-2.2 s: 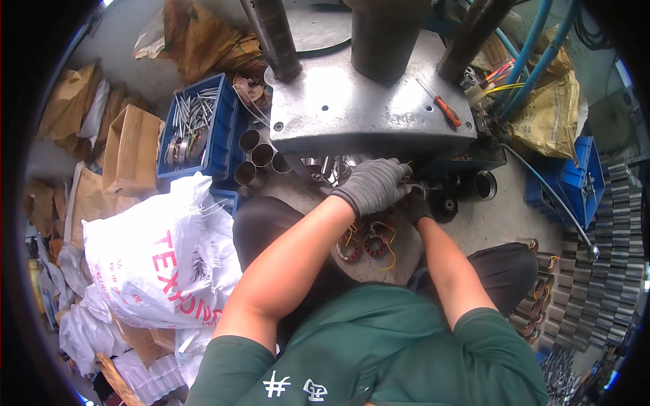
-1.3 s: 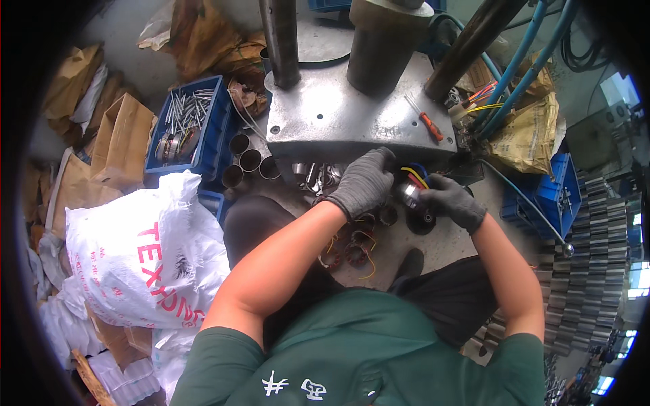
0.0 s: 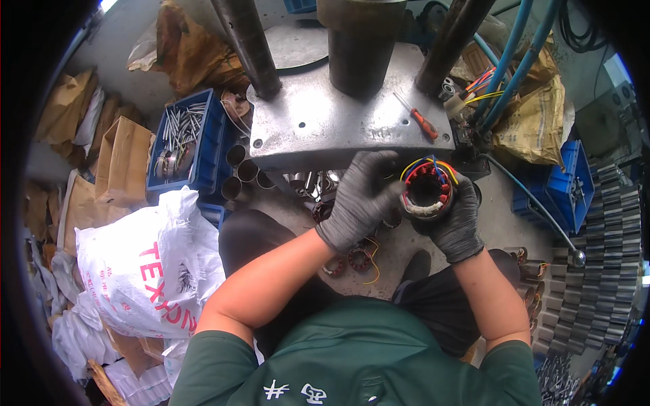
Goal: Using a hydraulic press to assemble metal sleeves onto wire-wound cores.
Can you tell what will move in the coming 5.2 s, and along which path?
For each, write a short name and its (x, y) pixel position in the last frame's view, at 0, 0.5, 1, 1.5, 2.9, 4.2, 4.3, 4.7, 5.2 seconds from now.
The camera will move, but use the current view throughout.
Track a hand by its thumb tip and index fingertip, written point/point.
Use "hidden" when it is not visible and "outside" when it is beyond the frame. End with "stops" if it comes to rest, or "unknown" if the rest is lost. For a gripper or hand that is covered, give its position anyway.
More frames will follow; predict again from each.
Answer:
wire-wound stator core with colored leads: (427, 190) (422, 193) (417, 193) (404, 200) outside outside outside hidden hidden
left hand: (407, 199)/(399, 160) (403, 197)/(415, 181) (412, 196)/(405, 167) (406, 202)/(393, 183) (411, 10)/outside outside outside (220, 178)/(212, 173) (288, 193)/(281, 182)
right hand: (453, 170)/(429, 164) (441, 177)/(422, 171) (425, 198)/(418, 168) (396, 215)/(404, 170) (450, 137)/(432, 132) (451, 161)/(433, 157) (455, 162)/(436, 157) (491, 195)/(468, 171) (451, 194)/(440, 170)

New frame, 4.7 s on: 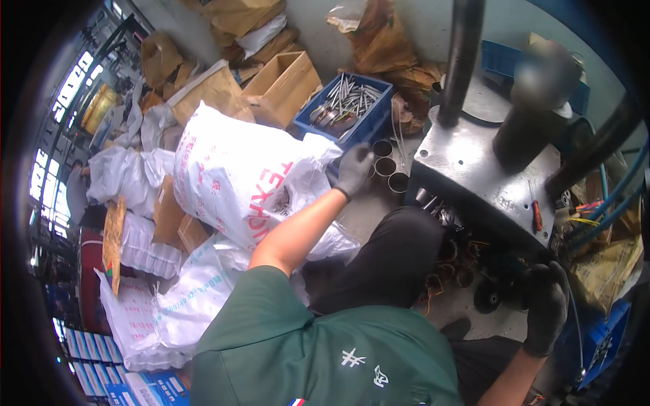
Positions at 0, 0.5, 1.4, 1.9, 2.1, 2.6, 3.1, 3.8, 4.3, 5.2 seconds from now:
shiny steel sleeve: hidden hidden hidden (519, 184) (523, 213) (529, 214) (524, 215) (513, 206) (509, 195) (479, 163)
press lever with ball knob: (577, 325) (577, 325) (577, 325) (577, 325) (577, 325) (577, 325) (577, 325) (577, 325) (577, 325) (588, 306)
left hand: (370, 156)/(365, 147) (402, 204)/(401, 193) (355, 171)/(347, 154) (493, 152)/(495, 152) (508, 185)/(512, 181) (519, 219)/(521, 201) (520, 220)/(523, 211) (504, 199)/(513, 195) (502, 193)/(513, 198) (459, 151)/(487, 171)
right hand: (554, 285)/(549, 260) (528, 274)/(530, 253) (500, 236)/(495, 222) (446, 237)/(445, 226) (481, 256)/(484, 249) (551, 249)/(525, 224) (534, 247)/(524, 228) (537, 240)/(518, 222) (504, 238)/(528, 220) (614, 331)/(620, 328)

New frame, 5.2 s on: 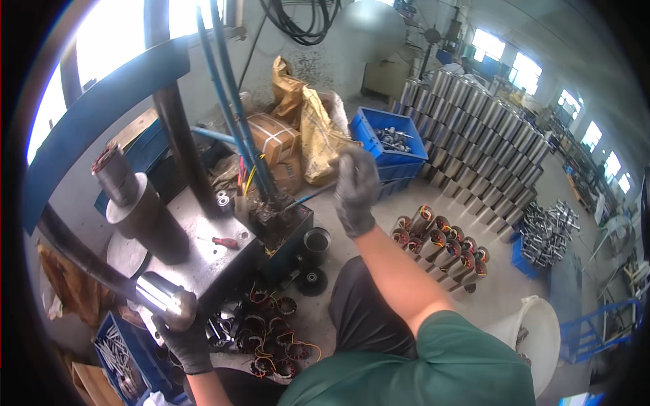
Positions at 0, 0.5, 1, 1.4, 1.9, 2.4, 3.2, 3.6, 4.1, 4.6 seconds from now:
shiny steel sleeve: (165, 299) (164, 301) (139, 280) (90, 191) (108, 127) (91, 141) (98, 143) (98, 142) stops
press lever with ball knob: (317, 193) (309, 186) (302, 179) (297, 179) (301, 177) (305, 178) (311, 190) (323, 223) (326, 231) (327, 231)
left hand: (151, 316)/(173, 291) (161, 311)/(178, 295) (157, 293)/(148, 277) (120, 192)/(98, 173) (121, 150)/(93, 125) (104, 140)/(85, 143) (110, 159)/(100, 155) (125, 166)/(102, 163) stops
right hand: (345, 159)/(345, 149) (309, 114)/(311, 107) (321, 111)/(320, 111) (316, 113)/(315, 108) (314, 110)/(312, 108) (312, 114)/(309, 108) (306, 151)/(314, 146) (364, 252)/(359, 246) (363, 267)/(372, 262) (365, 263)/(373, 257)

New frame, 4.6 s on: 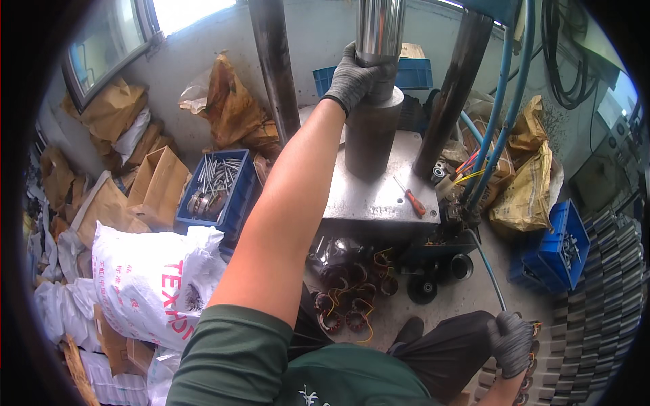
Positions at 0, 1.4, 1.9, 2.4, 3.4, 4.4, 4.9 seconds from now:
shiny steel sleeve: (380, 27) (381, 35) (381, 38) (379, 40) (382, 53) (383, 60) (385, 62)
press lever with ball knob: (491, 273) (510, 230) (491, 270) (491, 268) (488, 266) (486, 266) (483, 266)
left hand: (395, 70)/(363, 45) (393, 67)/(371, 50) (396, 74)/(371, 48) (395, 75)/(370, 48) (391, 65)/(371, 58) (392, 62)/(378, 53) (392, 63)/(377, 56)
right hand: (491, 324)/(498, 326) (550, 210)/(548, 192) (493, 324)/(495, 315) (492, 324)/(500, 293) (500, 320)/(499, 307) (503, 323)/(498, 312) (501, 321)/(499, 313)

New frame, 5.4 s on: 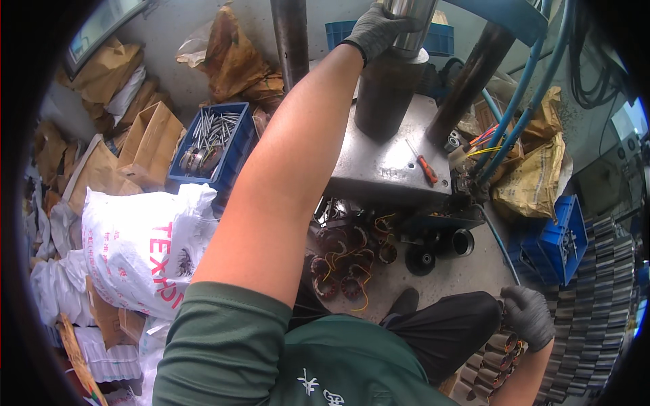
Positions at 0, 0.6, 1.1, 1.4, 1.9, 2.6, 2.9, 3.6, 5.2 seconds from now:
shiny steel sleeve: (410, 20) (412, 23) (400, 21) (391, 46) (361, 139) (340, 117) (316, 107) (352, 119) (496, 318)
dull gray metal spacer tube: (405, 52) (405, 52) hidden hidden hidden (375, 165) (428, 84) (405, 33) (405, 33)
press lever with ball knob: (502, 248) (520, 239) (527, 186) (532, 192) (499, 218) (520, 246) stops
left hand: (420, 23)/(413, 18) (417, 27)/(401, 13) (409, 28)/(387, 11) (406, 71)/(388, 34) (362, 135)/(363, 128) (343, 117)/(343, 116) (310, 106)/(329, 101) (356, 123)/(353, 104) (343, 251)/(352, 240)
right hand: (508, 306)/(505, 294) (556, 250)/(557, 235) (564, 136)/(569, 117) (570, 132)/(575, 130) (498, 263)/(507, 235) (373, 188)/(390, 150) (420, 103)/(438, 73) (409, 72)/(422, 70) (501, 316)/(498, 316)

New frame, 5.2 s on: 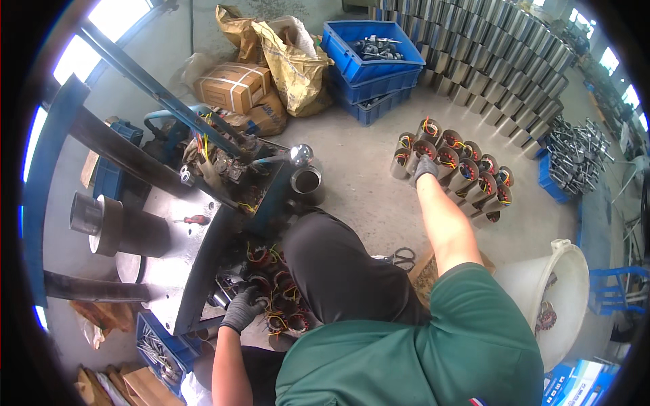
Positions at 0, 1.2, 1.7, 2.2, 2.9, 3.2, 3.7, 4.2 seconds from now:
left hand: (265, 302)/(260, 288) (150, 369)/(72, 321) unknown
right hand: (421, 153)/(420, 156) (302, 241)/(294, 239) (315, 245)/(310, 239) (331, 248)/(329, 243) (280, 262)/(267, 261) (274, 255)/(261, 255) (211, 223)/(209, 230) (217, 221)/(213, 248)

